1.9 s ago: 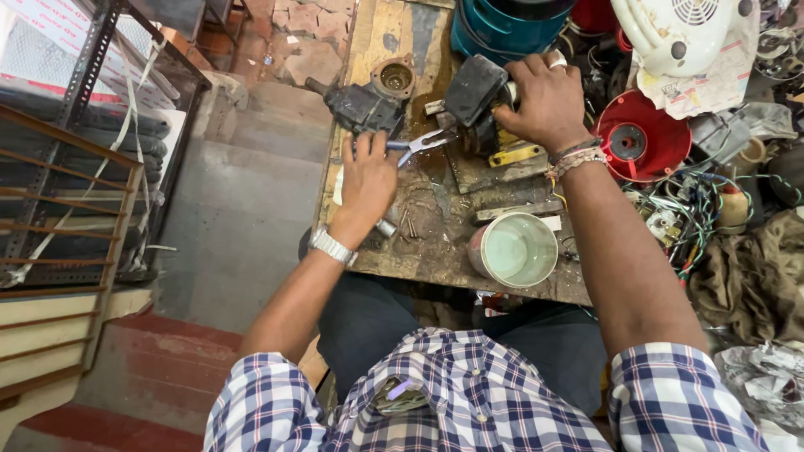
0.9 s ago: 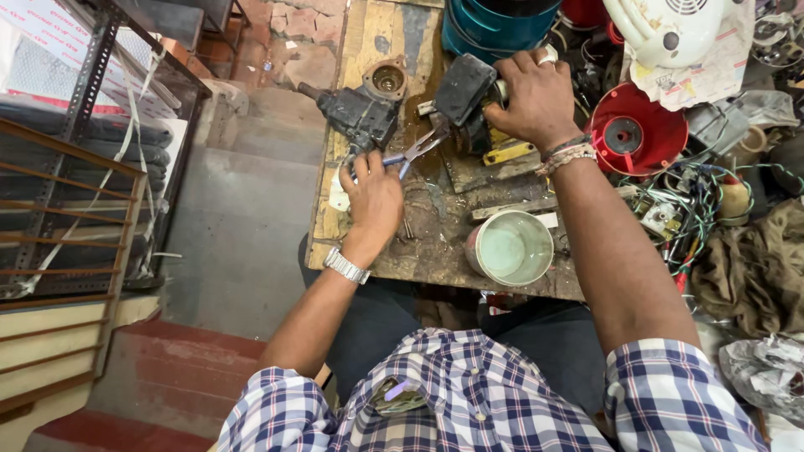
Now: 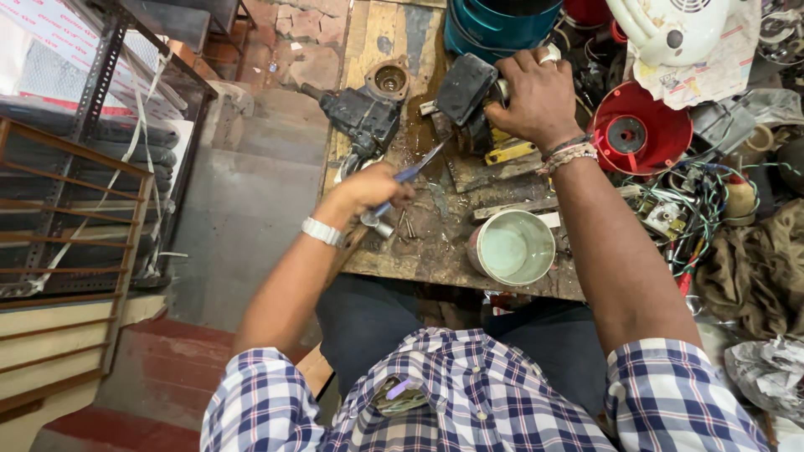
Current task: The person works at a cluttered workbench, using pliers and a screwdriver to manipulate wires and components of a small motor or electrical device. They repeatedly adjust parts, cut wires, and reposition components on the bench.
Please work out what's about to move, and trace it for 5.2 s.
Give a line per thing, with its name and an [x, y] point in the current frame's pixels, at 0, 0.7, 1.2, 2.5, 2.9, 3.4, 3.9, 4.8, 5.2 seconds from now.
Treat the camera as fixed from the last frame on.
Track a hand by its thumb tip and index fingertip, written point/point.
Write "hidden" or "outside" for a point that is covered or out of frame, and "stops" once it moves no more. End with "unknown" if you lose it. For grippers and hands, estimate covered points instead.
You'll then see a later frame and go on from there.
blue-handled long-nose pliers: [404, 177] [400, 158] [401, 158] [406, 148] [409, 147] stops
left hand: [405, 195]/[413, 192] [384, 173]/[392, 179] [378, 179]/[389, 182] [388, 163]/[385, 146] [389, 165]/[387, 148] [385, 159]/[384, 142] [384, 159]/[385, 142] [402, 158]/[398, 148] [392, 146]/[396, 133]

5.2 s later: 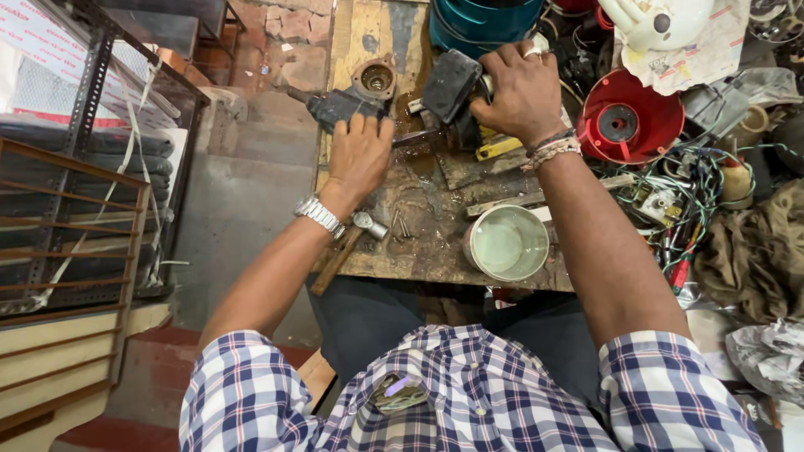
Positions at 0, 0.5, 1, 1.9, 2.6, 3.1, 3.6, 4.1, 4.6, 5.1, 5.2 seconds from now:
left hand: [379, 147]/[383, 134] [383, 151]/[379, 147] [392, 159]/[376, 147] [392, 159]/[379, 149] [398, 160]/[380, 147] [400, 162]/[379, 148] [400, 178]/[390, 158] [393, 168]/[380, 149] [384, 159]/[380, 146] [392, 170]/[384, 147] [393, 172]/[384, 149]

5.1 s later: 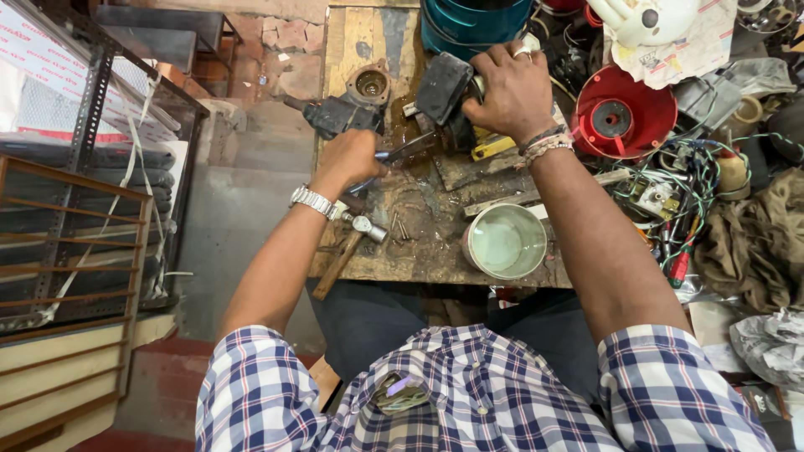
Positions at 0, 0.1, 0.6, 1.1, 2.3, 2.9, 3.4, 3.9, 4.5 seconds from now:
left hand: [384, 175]/[375, 152] [385, 176]/[375, 154] [375, 157]/[371, 147] [381, 169]/[371, 153] [374, 157]/[376, 157] [374, 156]/[376, 155] [375, 153]/[377, 152] stops

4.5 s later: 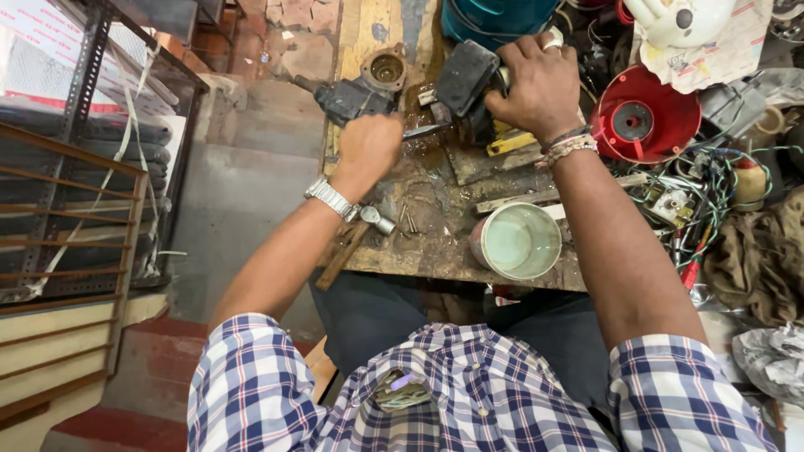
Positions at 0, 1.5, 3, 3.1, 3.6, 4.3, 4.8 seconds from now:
blue-handled long-nose pliers: [410, 133] [405, 146] [412, 147] stops
yellow electric motor with black cover and white capacitor: [499, 107] [504, 105] [532, 107] stops
ball-peen hammer with wooden handle: [349, 244] [349, 244] [349, 244] [349, 244] [349, 244] [349, 244] [387, 231]
left hand: [388, 134]/[387, 134] [405, 161]/[393, 142] [397, 131]/[389, 128] [397, 119]/[387, 99] [402, 111]/[376, 78] [401, 125]/[385, 98] [396, 189]/[364, 145]
right hand: [495, 93]/[508, 63] [495, 90]/[505, 56] [394, 194]/[401, 177] [402, 173]/[411, 161] [400, 143]/[398, 149] [410, 134]/[403, 150] [407, 136]/[395, 148]

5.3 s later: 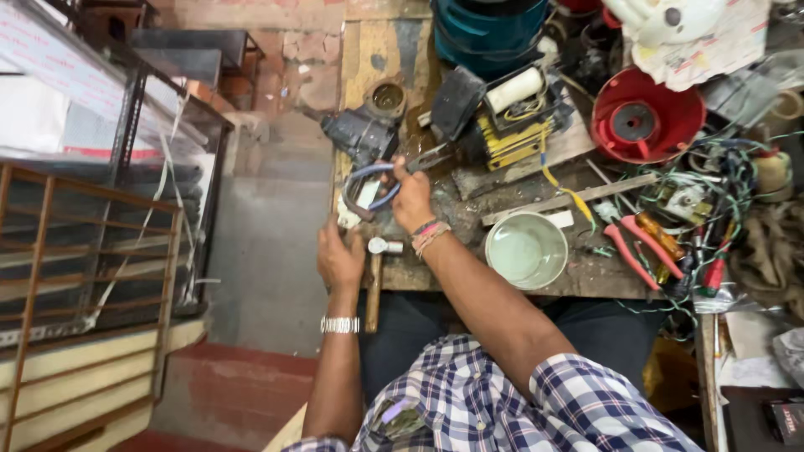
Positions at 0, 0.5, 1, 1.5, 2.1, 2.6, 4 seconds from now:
left hand: [361, 226]/[336, 205] [378, 219]/[337, 185] [368, 222]/[337, 172] [381, 205]/[372, 163] [382, 199]/[396, 182] [387, 198]/[380, 164] [397, 198]/[388, 166]
right hand: [401, 153]/[391, 157] [400, 156]/[390, 162] [404, 149]/[399, 154] [399, 161]/[397, 152] [396, 264]/[394, 243] [430, 331]/[421, 297] [399, 172]/[397, 174]

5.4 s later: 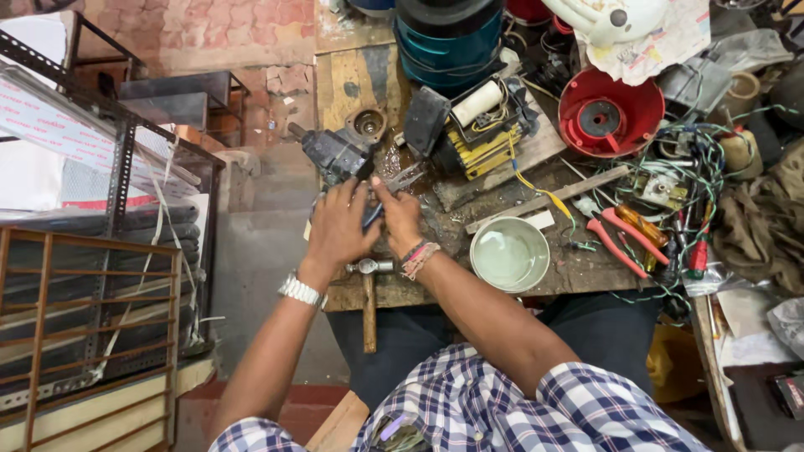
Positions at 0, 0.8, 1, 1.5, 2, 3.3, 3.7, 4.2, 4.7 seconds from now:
blue-handled long-nose pliers: [383, 192] [379, 178] [377, 181] [373, 205] [372, 212] stops
left hand: [377, 221]/[362, 182] [361, 213]/[357, 184] [361, 212]/[362, 181] [365, 228]/[357, 213] [436, 178]/[417, 143] [524, 125]/[502, 68] [523, 127]/[504, 73] [524, 127]/[507, 71] [457, 203]/[436, 175]
right hand: [377, 180]/[378, 196] [402, 270]/[400, 258] [415, 293]/[410, 285] [428, 309]/[425, 304] [566, 145]/[560, 136] [530, 120]/[524, 93] [529, 116]/[523, 93] [525, 111]/[523, 100] [575, 184]/[583, 164]

